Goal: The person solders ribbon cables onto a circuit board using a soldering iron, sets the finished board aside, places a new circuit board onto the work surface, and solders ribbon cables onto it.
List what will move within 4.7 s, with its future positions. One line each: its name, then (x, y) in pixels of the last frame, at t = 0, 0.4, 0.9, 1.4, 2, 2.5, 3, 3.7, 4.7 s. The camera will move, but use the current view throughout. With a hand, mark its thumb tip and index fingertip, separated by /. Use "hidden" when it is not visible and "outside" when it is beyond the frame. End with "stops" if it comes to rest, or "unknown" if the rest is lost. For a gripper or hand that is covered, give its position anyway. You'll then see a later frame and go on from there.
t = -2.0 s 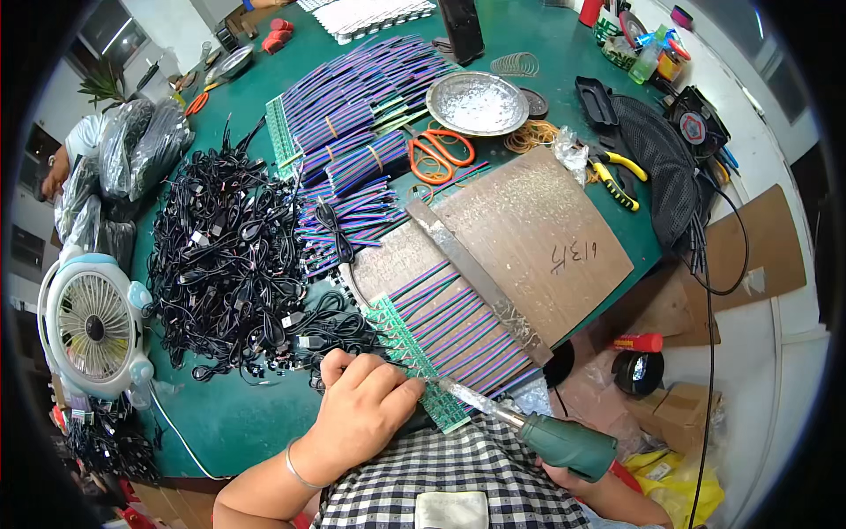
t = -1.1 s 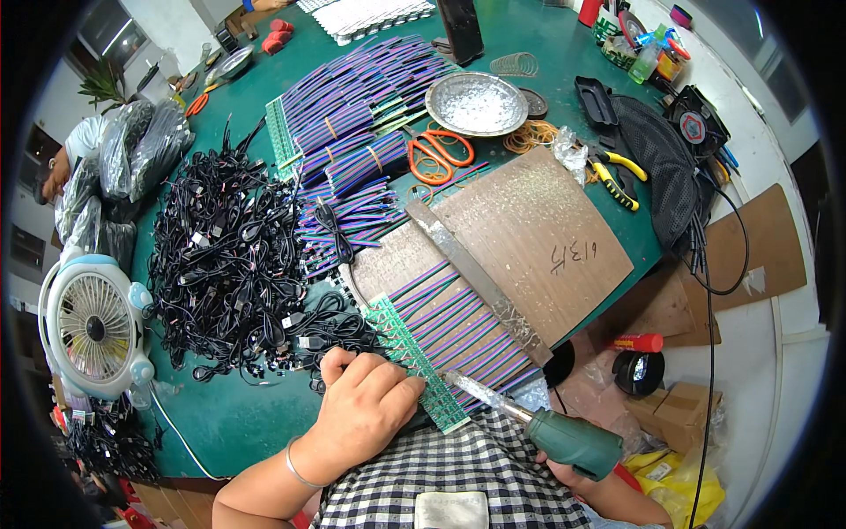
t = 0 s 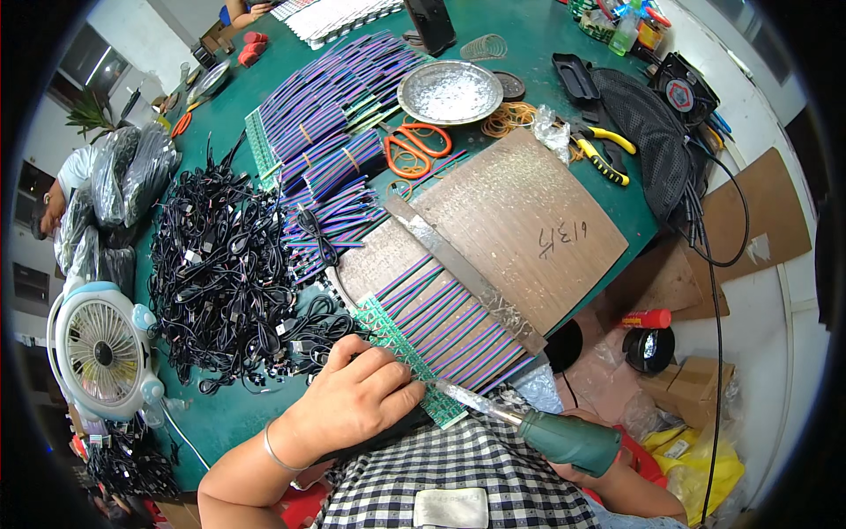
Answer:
green soldering gun: (547, 432) (564, 426) (591, 380) (586, 385) (588, 409) (577, 425) (566, 424) (558, 427) (560, 432)
coiled black USB cable: hidden hidden hidden (209, 301) (313, 393) (319, 394) stops
left hand: (402, 401)/(418, 387) (403, 401)/(418, 386) (397, 395)/(405, 384) (159, 267)/(171, 264) (417, 410)/(424, 391) (414, 409)/(422, 393) (413, 405)/(421, 390) (412, 405)/(421, 391) (421, 400)/(421, 398)
right hand: (536, 466)/(543, 424) (541, 456)/(546, 420) (579, 413)/(573, 376) (572, 423)/(571, 382) (568, 449)/(569, 421) (555, 466)/(556, 442) (556, 459)/(555, 436) (546, 458)/(547, 437) (549, 462)/(549, 441)

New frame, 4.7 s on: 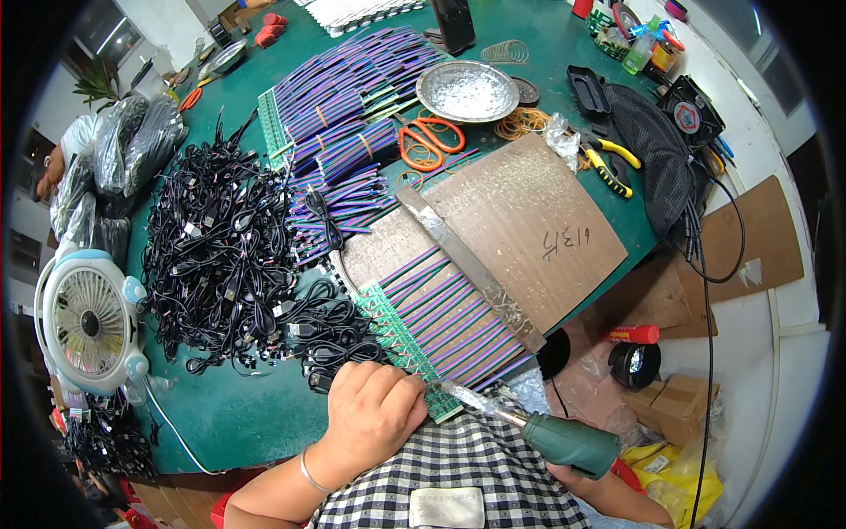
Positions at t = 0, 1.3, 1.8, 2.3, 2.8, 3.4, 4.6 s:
green soldering gun: (550, 434) (580, 410) (593, 384) (609, 368) (604, 371) (485, 313) (569, 437)
coiled black USB cable: hidden hidden (230, 287) (200, 274) (317, 389) (274, 415) (323, 392)
left hand: (415, 393)/(415, 390) (423, 399)/(426, 385) (239, 278)/(230, 270) (187, 239)/(180, 233) (411, 394)/(417, 387) (431, 401)/(434, 391) (414, 407)/(427, 392)
right hand: (537, 464)/(539, 443) (554, 450)/(547, 428) (569, 423)/(568, 388) (587, 404)/(584, 370) (573, 411)/(546, 406) (456, 384)/(457, 370) (549, 470)/(552, 446)

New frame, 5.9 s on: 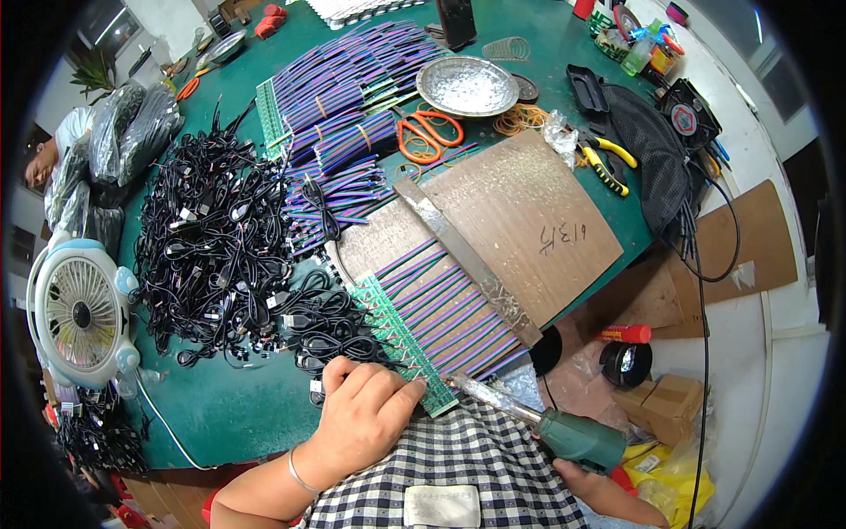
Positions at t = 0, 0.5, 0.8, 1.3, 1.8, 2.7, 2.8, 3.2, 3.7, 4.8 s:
green soldering gun: hidden (553, 434) (574, 420) (600, 375) (594, 379) (562, 440) (560, 440) (549, 438) (563, 439) (573, 434)
coiled black USB cable: hidden hidden hidden hidden (232, 285) (332, 392) (333, 392) (333, 396) stops
left hand: (407, 403)/(420, 385) (411, 408)/(423, 390) (409, 410)/(421, 393) (253, 285)/(251, 280) (222, 236)/(221, 231) (411, 411)/(425, 396) (412, 411)/(426, 395) (414, 413)/(426, 393) (413, 413)/(425, 393) (417, 418)/(428, 396)

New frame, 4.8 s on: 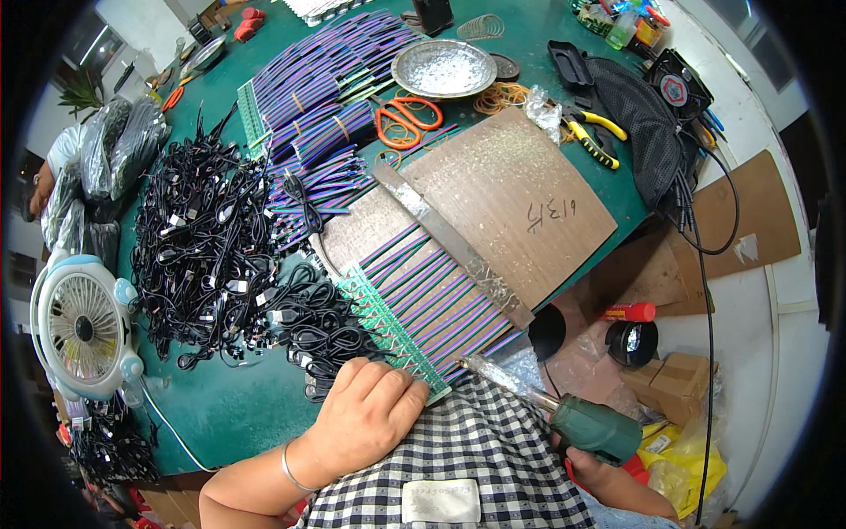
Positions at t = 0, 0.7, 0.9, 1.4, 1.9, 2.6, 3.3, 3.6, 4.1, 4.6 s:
green soldering gun: (578, 418) (597, 364) (594, 354) (596, 350) (598, 374) (465, 314) (452, 316) (523, 304) (579, 422) (563, 428)
coiled black USB cable: (319, 386) (271, 406) (271, 406) (271, 406) hidden hidden hidden hidden hidden hidden
coiled black USB cable: hidden hidden hidden (261, 209) (273, 272) (309, 389) (310, 391) stops
left hand: (411, 408)/(421, 385) (418, 397)/(426, 378) (394, 364)/(395, 350) (248, 153)/(243, 143) (384, 376)/(393, 361) (416, 383)/(421, 379) (418, 387)/(423, 382) (408, 399)/(411, 393) (409, 394)/(408, 387) (415, 391)/(413, 385)
right hand: (549, 452)/(551, 426) (589, 404)/(576, 361) (582, 394)/(567, 357) (583, 388)/(575, 351) (585, 412)/(562, 371) (438, 385)/(439, 367) (438, 383)/(440, 369) (480, 366)/(481, 357) (548, 454)/(548, 432) (540, 455)/(544, 435)

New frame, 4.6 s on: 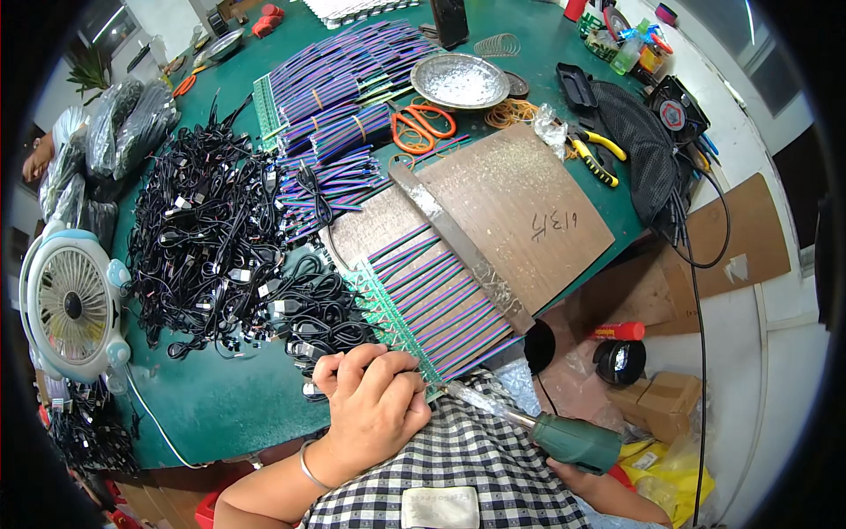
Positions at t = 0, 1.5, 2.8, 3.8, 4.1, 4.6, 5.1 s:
green soldering gun: (558, 435) (618, 359) (577, 437) (560, 441) (555, 441) (583, 416) (616, 352)
left hand: (414, 392)/(414, 386) (413, 391)/(415, 388) (406, 407)/(418, 400) stops
right hand: (535, 463)/(539, 442) (580, 402)/(591, 375) (557, 470)/(552, 442) (542, 470)/(545, 443) (544, 470)/(546, 441) (562, 448)/(562, 419) (591, 397)/(583, 341)

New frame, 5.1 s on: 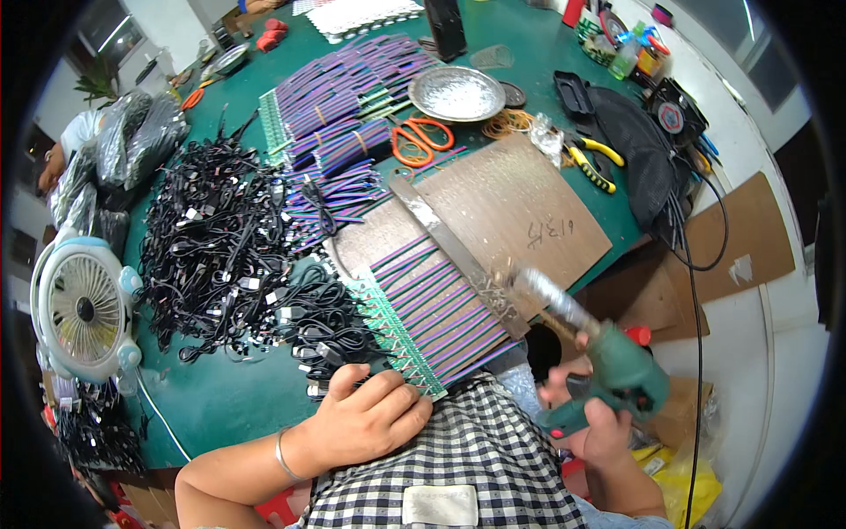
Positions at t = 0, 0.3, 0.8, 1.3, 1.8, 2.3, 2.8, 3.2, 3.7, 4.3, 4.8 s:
green soldering gun: (612, 357) (532, 230) (577, 193) (591, 199) (587, 206) (588, 204) (583, 203) (587, 203) (588, 198) (582, 211) (601, 221)
green circuit board with ribbon cables: (399, 336) (399, 336) (399, 336) (399, 336) (399, 336) (397, 333) (324, 345) (116, 245) hidden (66, 412) hidden
flat metal bar: (460, 254) (447, 244) (468, 216) (486, 206) (486, 206) (487, 207) (487, 203) (489, 201) (492, 193) (480, 194) (489, 198)
left hand: (411, 413)/(421, 403) (415, 414)/(437, 389) (428, 413)/(426, 368) (333, 306)/(325, 303) (228, 214)/(241, 189) (457, 405)/(457, 334) (300, 376)/(304, 330) (89, 331)/(88, 301) unknown
right hand: (586, 402)/(579, 346) (517, 285)/(515, 230) (567, 220)/(551, 196) (581, 226)/(573, 194) (577, 238)/(570, 195) (575, 237)/(571, 193) (571, 229)/(565, 190) (576, 232)/(570, 194) (587, 221)/(567, 189) (569, 212)/(552, 185) (592, 219)/(573, 181)

